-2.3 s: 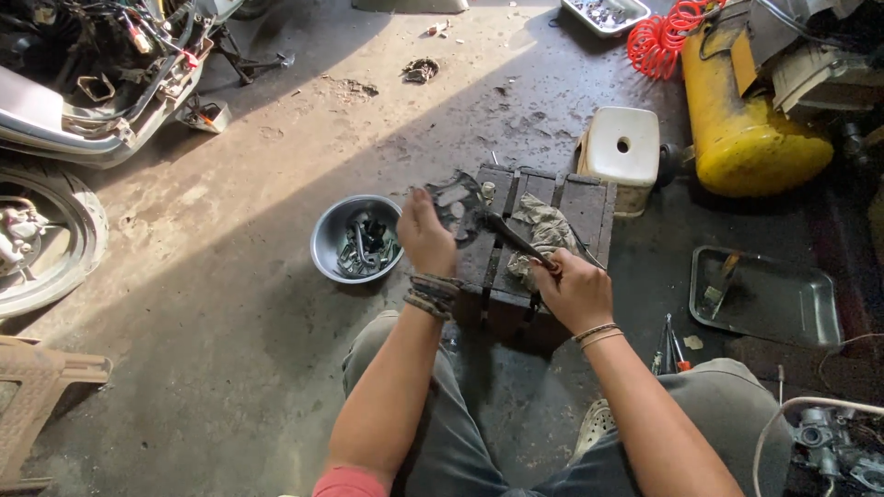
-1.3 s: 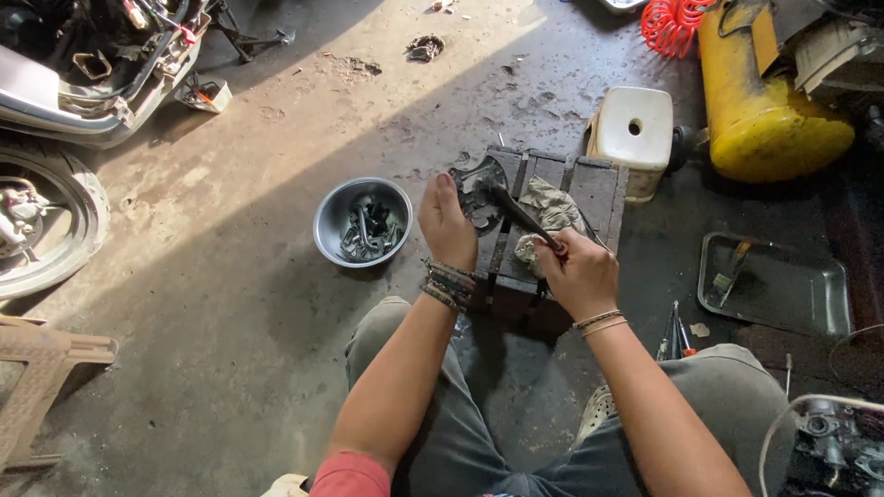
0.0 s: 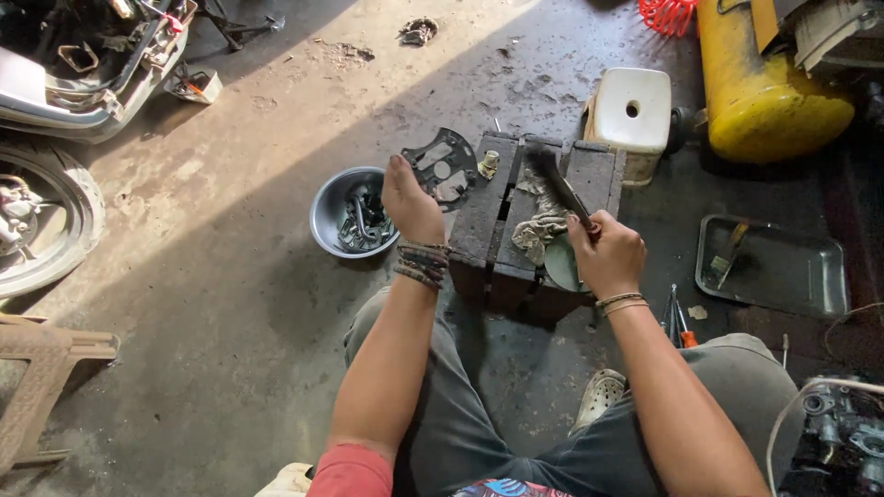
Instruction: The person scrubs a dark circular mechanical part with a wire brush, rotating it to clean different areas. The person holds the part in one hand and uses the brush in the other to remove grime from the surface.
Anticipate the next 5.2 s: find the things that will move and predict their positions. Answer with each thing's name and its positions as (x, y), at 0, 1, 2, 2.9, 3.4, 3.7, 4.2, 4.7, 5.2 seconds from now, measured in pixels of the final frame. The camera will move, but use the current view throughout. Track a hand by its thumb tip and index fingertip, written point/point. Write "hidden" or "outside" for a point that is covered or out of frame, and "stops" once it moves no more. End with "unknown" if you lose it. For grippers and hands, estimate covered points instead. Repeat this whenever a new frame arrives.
dark circular metal plate: (441, 167) (448, 169) (460, 173) (435, 168) (524, 224) (541, 208) (507, 181) (453, 165) (424, 165)
red-handled wire brush: (565, 192) (552, 205) (557, 192) (555, 202) (610, 164) (657, 175) (577, 173) (544, 189) (547, 189)
left hand: (398, 162)/(403, 156) (410, 155)/(415, 151) (401, 154)/(412, 153) (390, 146)/(407, 146) (499, 172)/(510, 186) (496, 174)/(526, 194) (463, 169)/(500, 201) (401, 161)/(446, 196) (371, 146)/(416, 190)
right hand: (571, 222)/(588, 238) (564, 230)/(587, 242) (563, 220)/(584, 241) (573, 230)/(594, 241) (569, 211)/(579, 220) (583, 209)/(599, 218) (567, 217)/(577, 228) (547, 229)/(562, 239) (556, 226)/(575, 231)

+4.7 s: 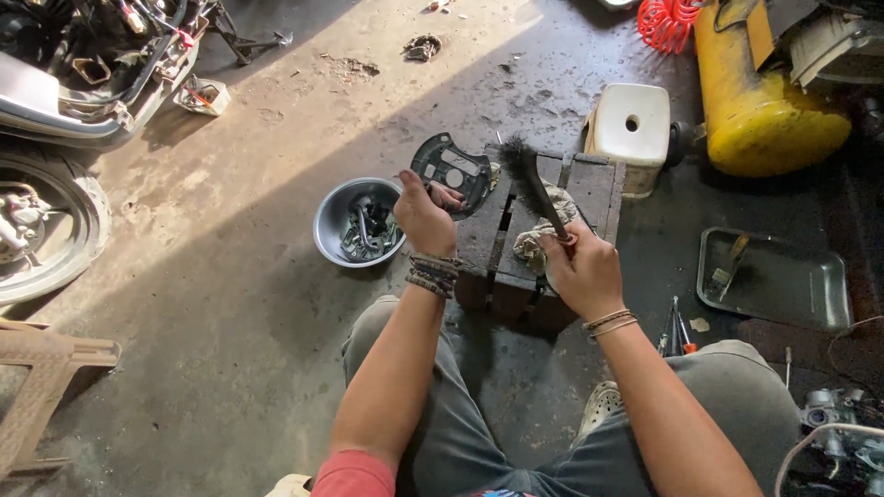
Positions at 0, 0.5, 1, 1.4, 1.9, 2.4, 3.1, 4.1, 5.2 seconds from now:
dark circular metal plate: (452, 175) (423, 176) (447, 173) (497, 196) (468, 183) (423, 172) (468, 185) (436, 169) (472, 179)
red-handled wire brush: (541, 199) (544, 198) (555, 215) (539, 213) (551, 192) (554, 209) (546, 205) (547, 218) (554, 191)
left hand: (400, 172)/(445, 206) (371, 158)/(415, 200) (399, 162)/(439, 197) (462, 175)/(492, 223) (423, 166)/(456, 201) (371, 165)/(404, 197) (434, 162)/(468, 207) (389, 161)/(424, 191) (421, 163)/(455, 203)
right hand: (545, 238)/(560, 247) (553, 235)/(572, 240) (561, 246)/(582, 256) (547, 238)/(568, 244) (555, 228)/(571, 241) (561, 243)/(581, 252) (557, 243)/(575, 250) (562, 252)/(578, 260) (558, 229)/(575, 248)

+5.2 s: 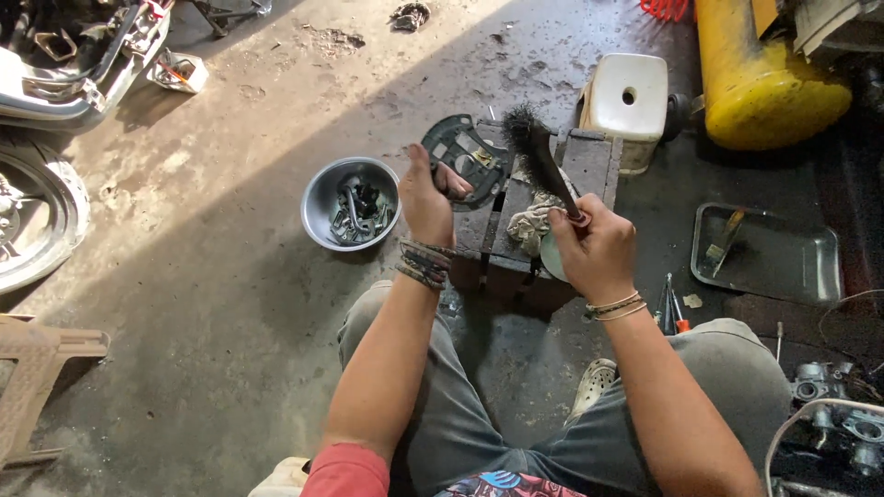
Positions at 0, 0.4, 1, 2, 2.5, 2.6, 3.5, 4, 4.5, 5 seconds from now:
dark circular metal plate: (464, 160) (418, 152) (430, 155) (476, 161) (483, 168) (491, 170) (473, 170) (478, 173) (462, 170) (467, 166)
red-handled wire brush: (550, 171) (568, 167) (552, 183) (545, 168) (534, 179) (539, 172) (534, 175) (545, 173) (547, 177) (526, 184)
left hand: (410, 144)/(447, 186) (362, 144)/(399, 174) (378, 150)/(410, 181) (433, 153)/(463, 183) (447, 156)/(485, 189) (465, 159)/(493, 193) (431, 154)/(459, 186) (436, 153)/(463, 185) (417, 150)/(446, 184) (427, 149)/(456, 179)
right hand: (554, 211)/(572, 231) (573, 208)/(593, 227) (561, 221)/(581, 235) (570, 231)/(563, 187) (557, 233)/(545, 189) (562, 225)/(553, 184) (560, 214)/(552, 177) (562, 210)/(561, 176) (566, 208)/(562, 175) (551, 218)/(545, 186)

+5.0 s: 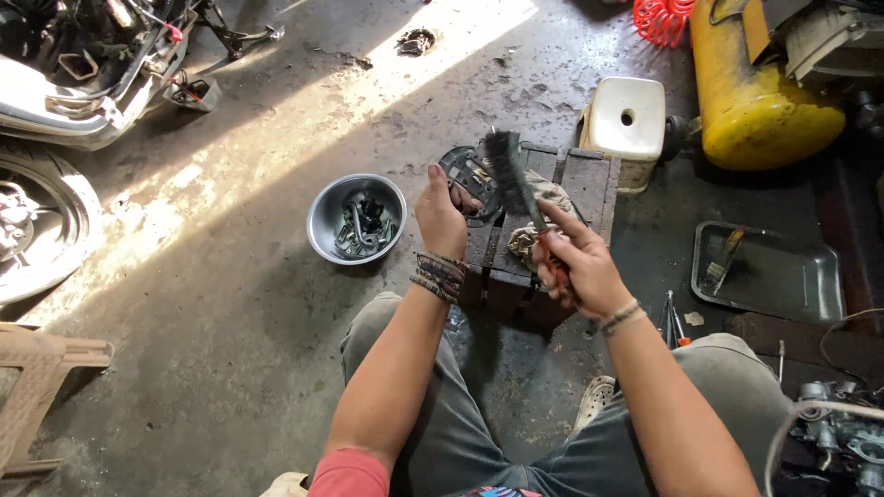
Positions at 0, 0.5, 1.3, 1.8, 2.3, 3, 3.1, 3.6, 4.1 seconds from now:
dark circular metal plate: (468, 182) (472, 188) (475, 186) (473, 186) (451, 181) (481, 188) (476, 188) (482, 194) (486, 193)
red-handled wire brush: (525, 200) (548, 202) (529, 199) (531, 197) (563, 190) (528, 201) (549, 207) (530, 204) (543, 215)
left hand: (430, 166)/(458, 195) (429, 172)/(455, 205) (440, 169)/(466, 198) (437, 172)/(462, 200) (408, 168)/(438, 200) (447, 170)/(471, 206) (441, 172)/(467, 204) (450, 174)/(475, 208) (447, 177)/(474, 208)
right hand: (549, 233)/(543, 202) (559, 223)/(559, 196) (550, 235)/(543, 199) (549, 234)/(545, 201) (575, 220)/(573, 191) (546, 231)/(545, 201) (562, 227)/(563, 200) (548, 228)/(547, 203) (548, 236)/(549, 209)

